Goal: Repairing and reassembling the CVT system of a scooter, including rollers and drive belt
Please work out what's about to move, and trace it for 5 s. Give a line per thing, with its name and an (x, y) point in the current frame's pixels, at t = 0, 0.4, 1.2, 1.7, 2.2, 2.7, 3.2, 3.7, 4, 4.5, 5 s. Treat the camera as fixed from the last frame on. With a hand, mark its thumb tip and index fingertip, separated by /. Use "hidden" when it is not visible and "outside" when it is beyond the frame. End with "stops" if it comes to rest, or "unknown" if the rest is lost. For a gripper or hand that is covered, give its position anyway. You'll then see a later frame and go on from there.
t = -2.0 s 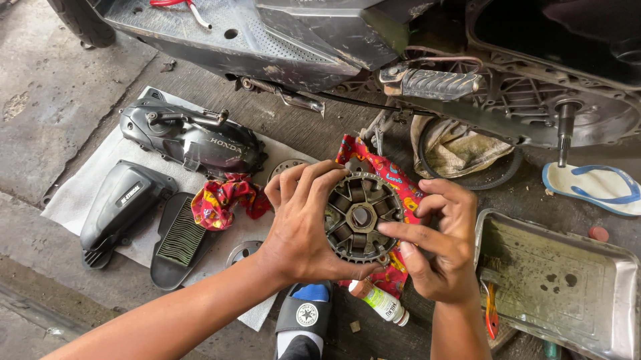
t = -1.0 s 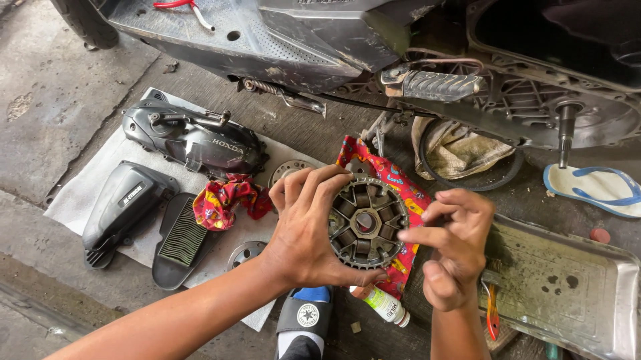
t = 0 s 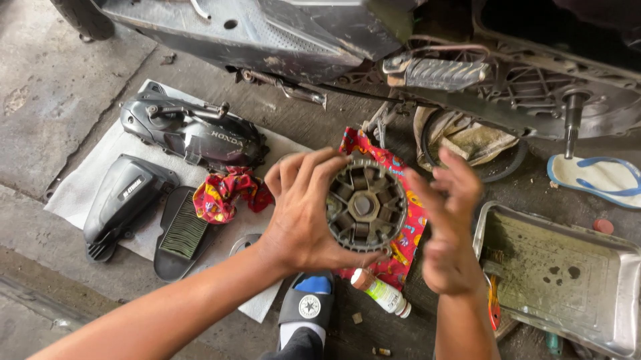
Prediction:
variator pulley with rollers: (364, 206) (334, 148) (273, 130) (308, 139) (327, 147) (343, 159) (352, 234) (351, 241) stops
metal ramp plate with orange sliders: (358, 159) (358, 159) (358, 159) hidden hidden hidden (395, 204) (366, 230) (358, 232) (348, 235) (349, 234)
left hand: (379, 253)/(345, 157) (365, 193)/(304, 103) (307, 165)/(243, 88) (340, 181)/(284, 100) (350, 190)/(303, 104) (359, 201)/(320, 117) (361, 266)/(341, 211) (362, 271)/(339, 217) (346, 264)/(328, 221) (333, 245)/(336, 238) (341, 254)/(342, 225)
right hand: (438, 242)/(411, 175) (444, 186)/(439, 215) (312, 214)/(313, 208) (368, 171)/(369, 162) (364, 159)/(376, 152) (370, 133)/(367, 148) (420, 195)/(419, 190) (370, 227)/(370, 218) (368, 230)/(366, 223) (361, 234)/(358, 226) (358, 247)/(367, 234)

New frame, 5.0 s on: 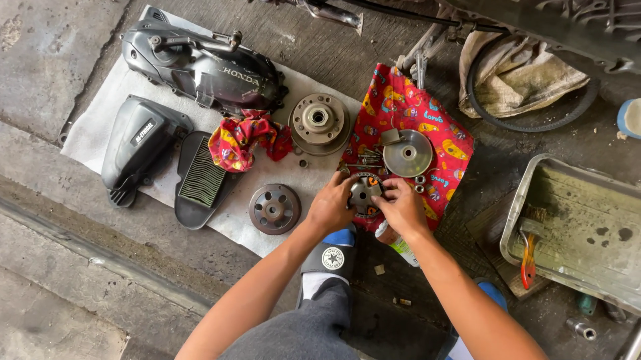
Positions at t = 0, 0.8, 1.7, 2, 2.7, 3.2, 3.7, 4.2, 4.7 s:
variator pulley with rollers: (364, 195) (363, 197) (363, 194) (364, 194) (365, 193) (386, 170) outside outside (538, 265)
metal ramp plate with orange sliders: (365, 195) (365, 195) (365, 192) (367, 193) (368, 189) (421, 189) hidden hidden hidden
left hand: (354, 209)/(356, 179) (345, 196)/(351, 184) (352, 199)/(355, 185) (358, 216)/(366, 184) (355, 196)/(346, 186) (373, 172)/(357, 167) outside/(581, 152) (601, 244)/(578, 184) (515, 280)/(531, 238)
right hand: (372, 201)/(383, 187) (379, 195)/(379, 185) (378, 195)/(385, 185) (375, 198)/(387, 186) (375, 194)/(387, 188) (395, 179)/(410, 166) outside outside (557, 284)/(537, 247)

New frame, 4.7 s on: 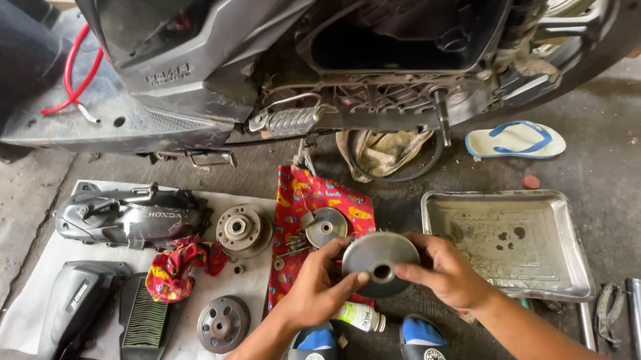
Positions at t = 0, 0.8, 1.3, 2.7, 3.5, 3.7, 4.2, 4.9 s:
variator pulley with rollers: (381, 265) (414, 223) (393, 237) (374, 241) (371, 245) (367, 229) (314, 134) hidden
steel bushing sleeve: (238, 269) (239, 262) (244, 265) (365, 253) (363, 254) (358, 238) (308, 149) hidden
left hand: (362, 281)/(366, 247) (240, 262)/(227, 257) (247, 272)/(240, 265) (360, 270)/(356, 253) (364, 268)/(356, 253) (358, 258)/(354, 239) (303, 154)/(309, 158) (292, 131)/(306, 137)
right hand: (398, 274)/(385, 254) (434, 231)/(423, 217) (409, 238)/(407, 233) (391, 262)/(390, 247) (386, 265)/(385, 253) (381, 243)/(378, 232) (323, 147)/(324, 125) (314, 120)/(305, 98)

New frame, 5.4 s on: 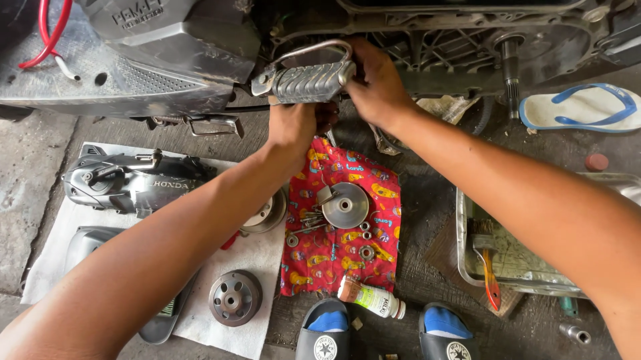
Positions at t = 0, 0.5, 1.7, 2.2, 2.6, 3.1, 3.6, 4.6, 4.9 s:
finned drive face disc: (345, 205) (345, 205) (345, 205) (348, 203) (343, 201) (335, 204) (402, 235) (451, 275) (451, 277)
left hand: (314, 86)/(325, 82) (326, 68)/(334, 83) (318, 103)/(327, 115) (251, 196)/(250, 175) (252, 193)/(245, 173) (275, 196)/(268, 174) (375, 248)/(381, 236) (401, 281)/(415, 262) (403, 281)/(418, 266)
right hand: (338, 80)/(326, 50) (337, 57)/(337, 52) (407, 269)/(418, 280) (356, 230)/(355, 192) (348, 224)/(342, 185) (340, 217)/(345, 195) (435, 197)/(410, 225) (503, 265)/(499, 253) (508, 268)/(500, 253)

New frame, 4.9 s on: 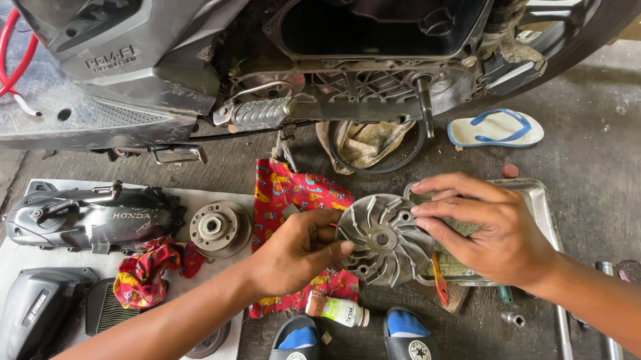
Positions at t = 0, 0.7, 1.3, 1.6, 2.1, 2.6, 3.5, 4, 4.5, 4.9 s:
finned drive face disc: (383, 240) (380, 237) (379, 237) (380, 238) (382, 238) (387, 236) (257, 286) (253, 291) stops
crumpled red patterned rag: (154, 271) (154, 271) (154, 271) (154, 271) (154, 271) (154, 271) (154, 271) (154, 271) (132, 279) (116, 289)
left hand: (347, 252)/(359, 238) (345, 249)/(357, 236) (344, 249)/(357, 235) (345, 249)/(359, 237) (347, 251)/(356, 234) (360, 283)/(357, 232) (228, 342)/(212, 296) (214, 269)/(199, 228) (173, 273)/(173, 253) (177, 266)/(171, 253)
right hand: (424, 226)/(416, 214) (423, 234)/(425, 228) (422, 234)/(422, 224) (422, 236)/(417, 220) (418, 231)/(421, 223) (422, 227)/(423, 222) (275, 276)/(275, 275) (269, 281)/(267, 277) (281, 283)/(281, 278) (277, 289)/(284, 287)

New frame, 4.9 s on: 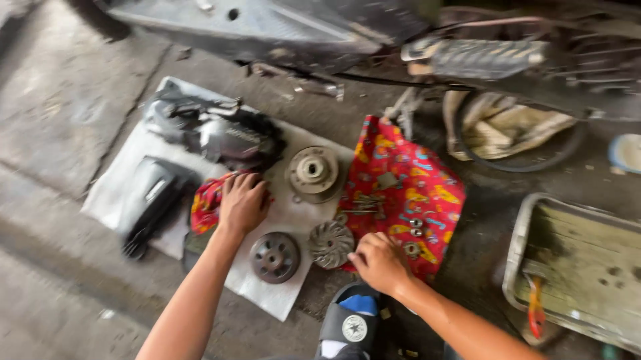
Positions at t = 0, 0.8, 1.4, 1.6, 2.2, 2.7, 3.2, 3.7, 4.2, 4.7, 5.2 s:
black toothed drive belt: (519, 128) (519, 128) (496, 136) (502, 137) (510, 187) (473, 228) (480, 222) (484, 227) (482, 205) (481, 206) (330, 178)
left hand: (269, 199)/(267, 186) (431, 181)/(432, 179) (446, 132)/(432, 131) (448, 138)/(438, 134) (433, 182)/(420, 176) (370, 207)/(383, 199) (359, 199)/(377, 192) (367, 205)/(383, 200) (360, 191)/(361, 168) (310, 161)/(297, 141) (263, 158)/(270, 167)
right hand: (355, 254)/(362, 255) (625, 268)/(620, 256) (568, 250)/(559, 246) (563, 247)/(552, 244) (591, 215)/(574, 209) (552, 252)/(562, 246) (562, 250)/(570, 242) (562, 244)/(572, 239) (574, 250)/(574, 226) (578, 242)/(562, 221) (398, 183)/(396, 182)

